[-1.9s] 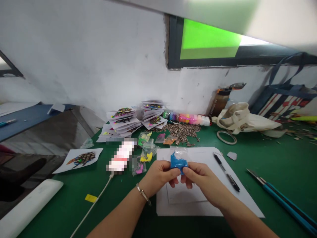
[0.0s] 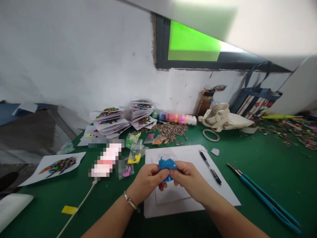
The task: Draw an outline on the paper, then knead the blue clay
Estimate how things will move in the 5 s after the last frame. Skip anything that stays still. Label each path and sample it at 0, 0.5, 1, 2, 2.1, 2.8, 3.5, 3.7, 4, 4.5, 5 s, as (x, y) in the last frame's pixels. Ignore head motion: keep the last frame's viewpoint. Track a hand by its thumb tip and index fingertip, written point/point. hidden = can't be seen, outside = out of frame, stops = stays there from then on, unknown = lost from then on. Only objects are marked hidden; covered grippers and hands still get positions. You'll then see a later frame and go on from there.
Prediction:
blue clay in clear plastic bag: (167, 167) (168, 169) (168, 173) (165, 178) (164, 178) (166, 184) (167, 182) (166, 178) (169, 178) (167, 176) (163, 173)
left hand: (171, 170)/(168, 181) (169, 171)/(167, 179) (167, 172)/(160, 183) (166, 169)/(165, 177) (166, 168)/(165, 176) (169, 170)/(167, 178) (167, 172)/(167, 176) (168, 173)/(169, 174) (167, 169)/(166, 176) (169, 172)/(167, 171) (167, 168)/(163, 173)
right hand: (168, 170)/(169, 179) (171, 173)/(170, 174) (169, 173)/(171, 175) (169, 173)/(168, 167) (169, 174)/(169, 169) (170, 176)/(171, 177) (168, 173)/(171, 176) (168, 172)/(172, 174) (171, 163)/(173, 173) (170, 165)/(170, 170) (164, 180)/(164, 167)

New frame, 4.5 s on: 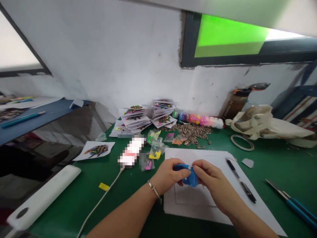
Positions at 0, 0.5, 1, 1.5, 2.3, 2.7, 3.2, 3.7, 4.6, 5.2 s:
blue clay in clear plastic bag: (189, 175) (184, 172) (189, 173) (188, 168) (186, 171) (185, 173) (186, 169) stops
left hand: (191, 172)/(188, 170) (189, 168)/(184, 172) (192, 173)/(188, 174) (189, 167)/(188, 169) (187, 167)/(185, 171) (188, 168)/(183, 172) (186, 162)/(184, 167) (186, 160)/(183, 165) (189, 162)/(185, 169) (186, 159)/(183, 170)
right hand: (192, 165)/(191, 170) (185, 179)/(185, 166) (192, 178)/(188, 170) (190, 175)/(189, 161) (187, 173)/(190, 163) (186, 174)/(189, 169) (186, 173)/(191, 167) (187, 176)/(188, 164) (191, 171)/(185, 168) (189, 174)/(184, 166)

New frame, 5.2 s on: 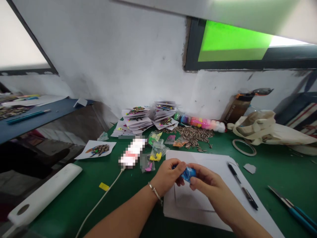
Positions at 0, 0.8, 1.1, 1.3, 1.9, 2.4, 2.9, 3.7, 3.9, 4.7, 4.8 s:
left hand: (188, 162)/(185, 172) (188, 163)/(187, 169) (193, 170)/(189, 166) (196, 173)/(191, 171) (192, 168)/(188, 167) (193, 167)/(188, 167) (193, 167)/(188, 167) (193, 171)/(187, 165) stops
right hand: (191, 177)/(186, 168) (193, 175)/(189, 167) (190, 180)/(185, 170) (190, 184)/(187, 178) (189, 185)/(188, 178) (192, 185)/(189, 181) (194, 184)/(189, 182) (192, 179)/(191, 177) stops

